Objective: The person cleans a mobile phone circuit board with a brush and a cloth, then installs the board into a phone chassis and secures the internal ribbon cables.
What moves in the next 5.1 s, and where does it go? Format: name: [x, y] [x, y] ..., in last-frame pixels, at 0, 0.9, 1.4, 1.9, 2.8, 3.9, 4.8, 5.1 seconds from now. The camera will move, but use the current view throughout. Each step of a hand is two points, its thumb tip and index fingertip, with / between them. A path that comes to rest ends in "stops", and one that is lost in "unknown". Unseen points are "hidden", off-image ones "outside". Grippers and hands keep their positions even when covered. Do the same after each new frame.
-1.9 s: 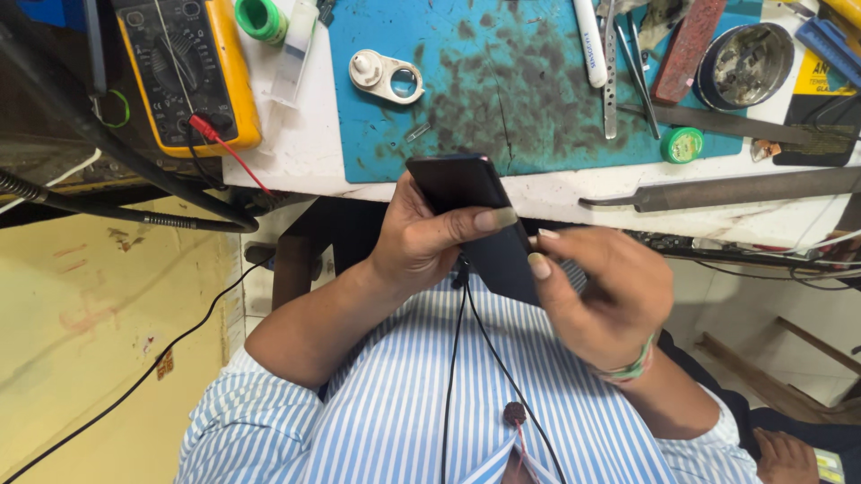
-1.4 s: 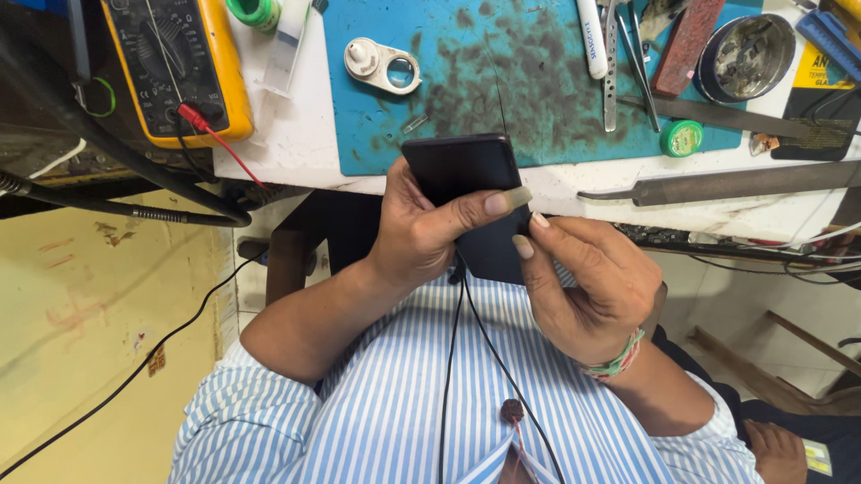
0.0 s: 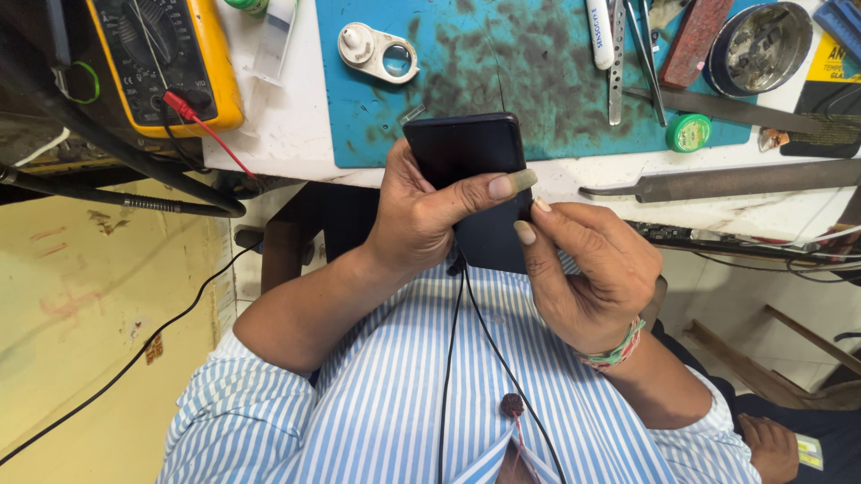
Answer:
opened smartphone with blue battery: [478, 188] [477, 186] [518, 179] [511, 192] [507, 257] [511, 161] [477, 118] [473, 127]
left hand: [502, 186]/[501, 169] [502, 181]/[509, 163] [480, 165]/[498, 143] [481, 179]/[490, 162] [471, 262]/[480, 240] [477, 165]/[480, 139] [365, 81]/[344, 4] [445, 178]/[405, 60]
right hand: [522, 223]/[537, 203] [524, 226]/[545, 192] [541, 228]/[547, 193] [535, 235]/[545, 204] [558, 249]/[563, 234] [546, 218]/[557, 200] [538, 168]/[520, 124] [516, 172]/[513, 126]

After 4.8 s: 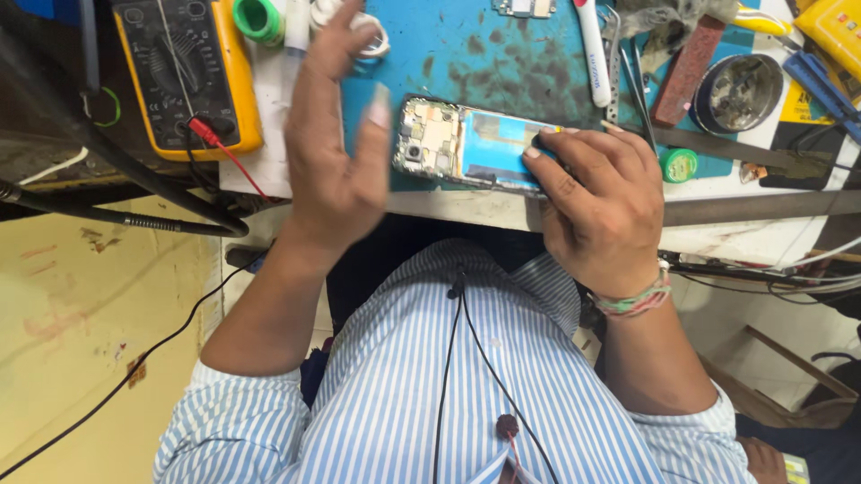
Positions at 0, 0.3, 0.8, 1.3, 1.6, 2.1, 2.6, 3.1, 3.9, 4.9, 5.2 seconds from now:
opened smartphone with blue battery: [492, 148] [489, 157] [482, 154] stops
left hand: [391, 111]/[378, 42] [459, 203]/[430, 93] [465, 209]/[417, 90] [461, 207]/[413, 89] [460, 205]/[416, 88] [461, 203]/[417, 90] [462, 205]/[417, 89] [463, 199]/[410, 90] [460, 202]/[408, 96] [461, 203]/[413, 100] [460, 206]/[414, 100]
right hand: [548, 196]/[533, 155] [529, 200]/[528, 157] [468, 148]/[462, 126] [483, 140]/[479, 125] [476, 143]/[482, 126] [462, 150]/[455, 125] [469, 156]/[464, 141] [466, 159]/[450, 128] [477, 158]/[470, 141] [476, 135]/[481, 122] [469, 129]/[483, 118]

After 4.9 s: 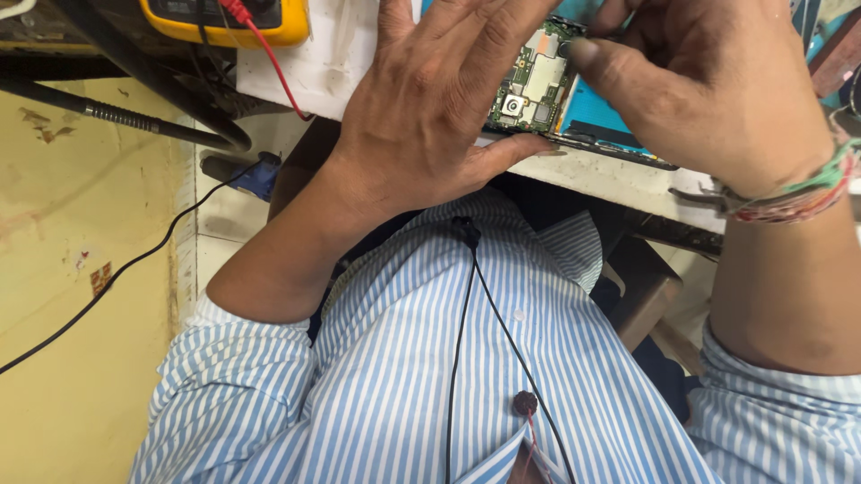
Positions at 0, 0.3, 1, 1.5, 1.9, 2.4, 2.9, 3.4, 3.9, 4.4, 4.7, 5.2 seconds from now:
opened smartphone with blue battery: [587, 90] [587, 91] [588, 91] [594, 82] [586, 83] [584, 86] [588, 81] [607, 94] [576, 135] [576, 47] [572, 50] [568, 64]
white and red toothbrush: outside outside outside outside outside outside outside outside outside [721, 71] [721, 131] [655, 203]
left hand: [537, 150]/outside [535, 153]/outside [534, 154]/[540, 46] [525, 144]/[537, 90] [525, 144]/[531, 94] [521, 135]/[526, 103] [531, 144]/[537, 94] [531, 171]/[489, 97] [570, 144]/[572, 74] [591, 155]/[629, 82] [583, 142]/[598, 83] [580, 118]/[585, 81]
right hand: [589, 59]/[601, 40] [582, 49]/[607, 34] [606, 65]/[629, 56] [599, 51]/[626, 35] [613, 40]/[628, 21] [618, 36]/[633, 19] [633, 45]/[667, 6] [599, 166]/[705, 71] [781, 39]/[815, 13] unknown

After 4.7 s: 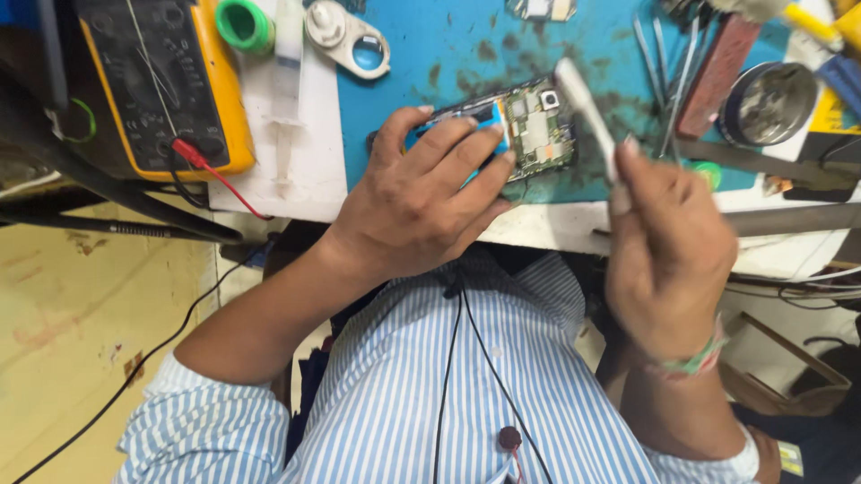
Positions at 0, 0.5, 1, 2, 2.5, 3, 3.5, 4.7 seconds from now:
white and red toothbrush: [622, 181] [583, 243] [576, 254] [674, 198] [631, 196] [625, 189] [611, 194] [624, 205]
left hand: [498, 205]/[497, 161] [489, 189]/[488, 160] [482, 188]/[487, 164] [497, 202]/[490, 161] [471, 180]/[482, 160] [470, 176]/[471, 163] [465, 177]/[475, 161] [453, 200]/[469, 184]
right hand: [636, 193]/[637, 143] [573, 279]/[555, 221] [567, 267]/[545, 220] [625, 190]/[631, 164] [605, 191]/[566, 163] [576, 195]/[534, 170] [571, 191]/[535, 167] [556, 188]/[539, 174]

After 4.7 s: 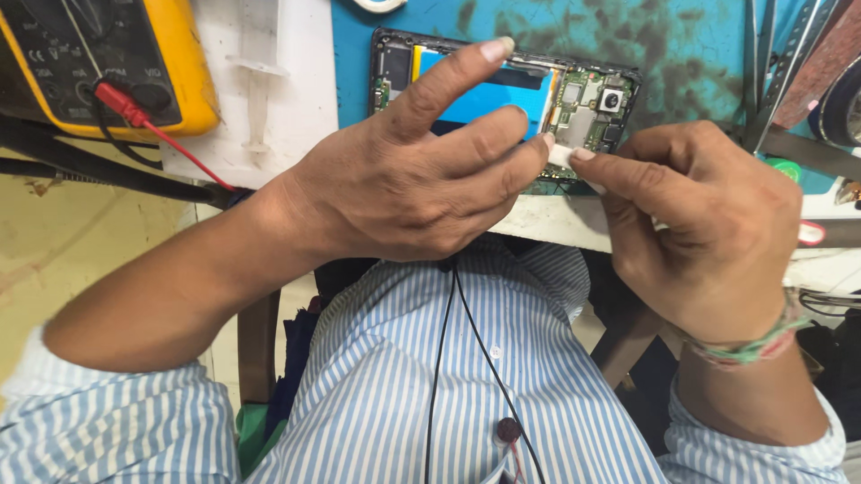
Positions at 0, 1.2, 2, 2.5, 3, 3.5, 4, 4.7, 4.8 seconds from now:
white and red toothbrush: [683, 194] [669, 187] [670, 184] [673, 190] [673, 195] [676, 207] [677, 215] stops
left hand: [470, 175]/[491, 155] [488, 176]/[497, 149] [483, 166]/[496, 142] [476, 173]/[491, 148] [475, 172]/[492, 151] [477, 171]/[492, 150] stops
right hand: [606, 169]/[589, 150] [616, 180]/[581, 159] [609, 168]/[588, 154] [607, 170]/[588, 156] [598, 170]/[587, 159] [599, 178]/[586, 161] [607, 178]/[585, 161] [609, 177]/[593, 158] [613, 184]/[600, 166]

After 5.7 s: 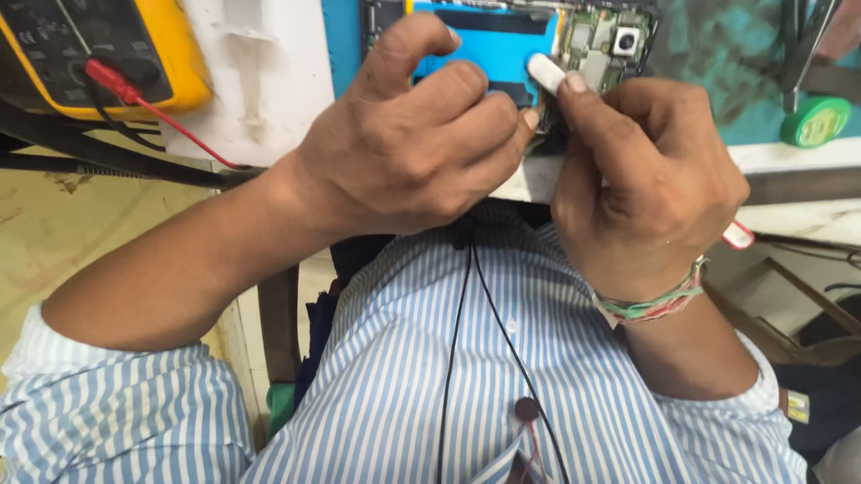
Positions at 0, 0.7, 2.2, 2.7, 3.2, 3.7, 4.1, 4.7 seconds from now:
opened smartphone with blue battery: [509, 60] [505, 61] [495, 77] [503, 79] [502, 70] [504, 65] [502, 77] [502, 81]
white and red toothbrush: [640, 152] [646, 155] [648, 136] [679, 169] [674, 177] [675, 182] [680, 165] [696, 178]
left hand: [480, 140]/[498, 117] [483, 138]/[498, 118] [474, 145]/[494, 129] [478, 149]/[502, 127] [473, 145]/[493, 123] stops
right hand: [589, 142]/[569, 118] [603, 144]/[587, 109] [616, 118]/[602, 83] [615, 152]/[601, 131] [603, 144]/[589, 131] [603, 149]/[586, 129] [605, 143]/[589, 132] [612, 145]/[587, 127]

